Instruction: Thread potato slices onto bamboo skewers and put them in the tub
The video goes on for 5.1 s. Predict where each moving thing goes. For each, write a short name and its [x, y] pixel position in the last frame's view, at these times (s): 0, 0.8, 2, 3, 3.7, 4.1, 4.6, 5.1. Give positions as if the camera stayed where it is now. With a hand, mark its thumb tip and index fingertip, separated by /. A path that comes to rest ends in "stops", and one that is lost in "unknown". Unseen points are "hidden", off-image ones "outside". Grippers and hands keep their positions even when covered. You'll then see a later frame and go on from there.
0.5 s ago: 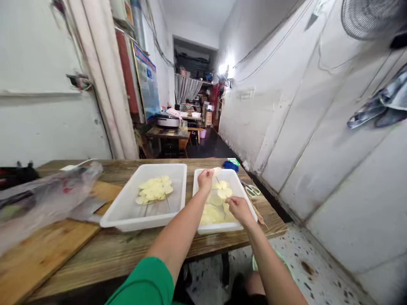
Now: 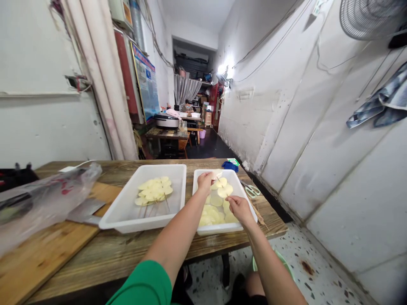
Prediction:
bamboo skewer with potato slices: [223, 188] [221, 189] [230, 179] [224, 175] [224, 175] [227, 175] [229, 178] [221, 184]
potato slice: [216, 175] [214, 175] [226, 168] [217, 164] [217, 164] [220, 161] [223, 161] [210, 167]
left hand: [214, 172]/[213, 174] [212, 172]/[209, 173] [237, 184]/[238, 181] [229, 178]/[231, 175] [229, 179]/[232, 177] [229, 173]/[233, 171] [233, 177]/[237, 179] [217, 170]/[219, 169]
right hand: [228, 198]/[225, 203] [226, 199]/[223, 205] [233, 194]/[233, 204] [234, 196]/[230, 200] [233, 196]/[228, 200] [233, 194]/[230, 198] [234, 195]/[232, 200] [229, 198]/[224, 201]

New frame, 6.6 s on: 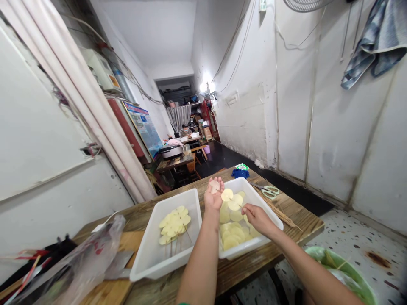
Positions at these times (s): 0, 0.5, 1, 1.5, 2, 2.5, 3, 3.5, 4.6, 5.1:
bamboo skewer with potato slices: [232, 200] [234, 195] [234, 195] [236, 194] [236, 193] [237, 191] [237, 190] [239, 191] [244, 194] [236, 192]
potato slice: [216, 186] [222, 183] [223, 183] [224, 183] [225, 182] [224, 179] [225, 179] [226, 181] [233, 188] [216, 186]
left hand: [211, 183]/[212, 178] [215, 180]/[225, 176] [226, 183]/[230, 182] [218, 179]/[232, 181] [234, 185]/[239, 184] [225, 180]/[236, 179] [229, 183]/[232, 183] [233, 185]/[233, 187] [238, 186]/[239, 192] [218, 187]/[215, 186]
right hand: [245, 210]/[242, 216] [247, 207]/[243, 212] [247, 208]/[243, 214] [248, 207]/[246, 212] [248, 206]/[246, 212] [250, 205]/[248, 210] [249, 205]/[248, 210] [251, 204]/[249, 209] [254, 205]/[250, 210] [251, 207]/[248, 212]

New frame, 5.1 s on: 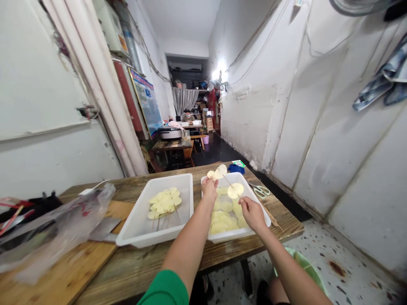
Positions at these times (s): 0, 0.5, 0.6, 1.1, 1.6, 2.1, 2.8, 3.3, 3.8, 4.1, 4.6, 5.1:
bamboo skewer with potato slices: [231, 185] [232, 192] [232, 192] [232, 192] [232, 193] [237, 187] [237, 191] [240, 191] [242, 190] [239, 197] [240, 198] [271, 195]
potato slice: [212, 175] [215, 174] [215, 173] [216, 173] [214, 175] [217, 184] [224, 189] [228, 193] [222, 183] [221, 178] [222, 176] [231, 178]
left hand: [214, 176]/[211, 175] [213, 173]/[212, 173] [214, 173]/[212, 173] [215, 171]/[214, 172] [214, 174]/[212, 176] [215, 171]/[220, 178] [228, 176]/[229, 179] [235, 179]/[234, 185] [223, 177]/[221, 177] [221, 175]/[219, 174] [219, 174]/[218, 173] [230, 173]/[229, 173]
right hand: [242, 201]/[239, 205] [245, 207]/[242, 212] [246, 207]/[242, 212] [246, 207]/[242, 212] [245, 207]/[241, 213] [247, 204]/[244, 209] [246, 205]/[243, 210] [248, 204]/[244, 208] [252, 204]/[248, 209] [253, 213]/[249, 218] [254, 213]/[249, 219] [285, 217]/[279, 221]

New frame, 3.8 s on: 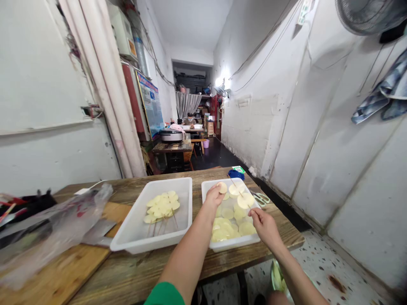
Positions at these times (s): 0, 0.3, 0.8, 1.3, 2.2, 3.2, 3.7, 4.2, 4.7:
bamboo skewer with potato slices: [242, 197] [239, 204] [240, 205] [272, 204] outside [280, 226] [253, 218] [247, 211] [247, 211]
potato slice: [222, 188] [222, 183] [222, 181] [231, 184] [296, 272] hidden hidden hidden hidden
potato slice: hidden hidden hidden hidden hidden [223, 209] [234, 186] stops
left hand: [223, 182]/[221, 182] [221, 181]/[219, 179] [220, 179]/[219, 178] [231, 179]/[229, 179] [317, 292]/[310, 275] [235, 206]/[230, 199] [234, 186]/[233, 185] stops
right hand: [252, 212]/[248, 217] [253, 221]/[249, 227] [254, 222]/[249, 227] [286, 227]/[279, 231] outside [290, 256]/[282, 259] [267, 237]/[260, 239] [259, 227]/[251, 228] [259, 227]/[252, 228]

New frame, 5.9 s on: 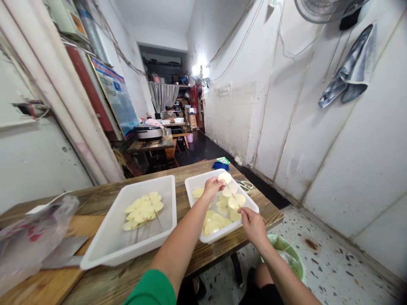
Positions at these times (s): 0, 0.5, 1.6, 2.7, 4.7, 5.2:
bamboo skewer with potato slices: [232, 193] [231, 193] [228, 196] [232, 196] [217, 162] [185, 182]
potato slice: [225, 179] [224, 178] [220, 177] [222, 179] [209, 149] hidden
left hand: [226, 180]/[224, 181] [223, 179]/[222, 182] [217, 176]/[217, 179] [219, 179]/[217, 181] unknown
right hand: [243, 211]/[237, 212] [242, 212]/[236, 212] [241, 215]/[234, 213] [245, 213]/[240, 212] [213, 182]/[213, 185] unknown

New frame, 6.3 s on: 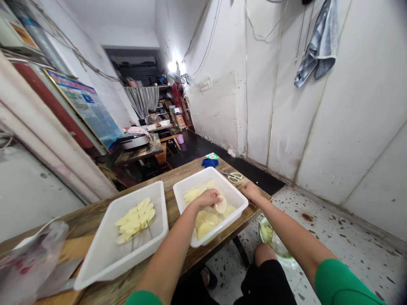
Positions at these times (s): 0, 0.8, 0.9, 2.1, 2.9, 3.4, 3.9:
bamboo skewer: [242, 184] [219, 197] [218, 196] [209, 189] stops
potato slices: [221, 205] [207, 179] [205, 179] [198, 176] [200, 175] [201, 177] [202, 178]
left hand: [224, 201]/[219, 198] [205, 177]/[204, 176] [207, 179]/[204, 177] [196, 176]/[195, 177] [200, 175]/[200, 176] stops
right hand: [243, 189]/[242, 192] [229, 204]/[229, 205] [226, 203]/[226, 202] [218, 198]/[214, 197] stops

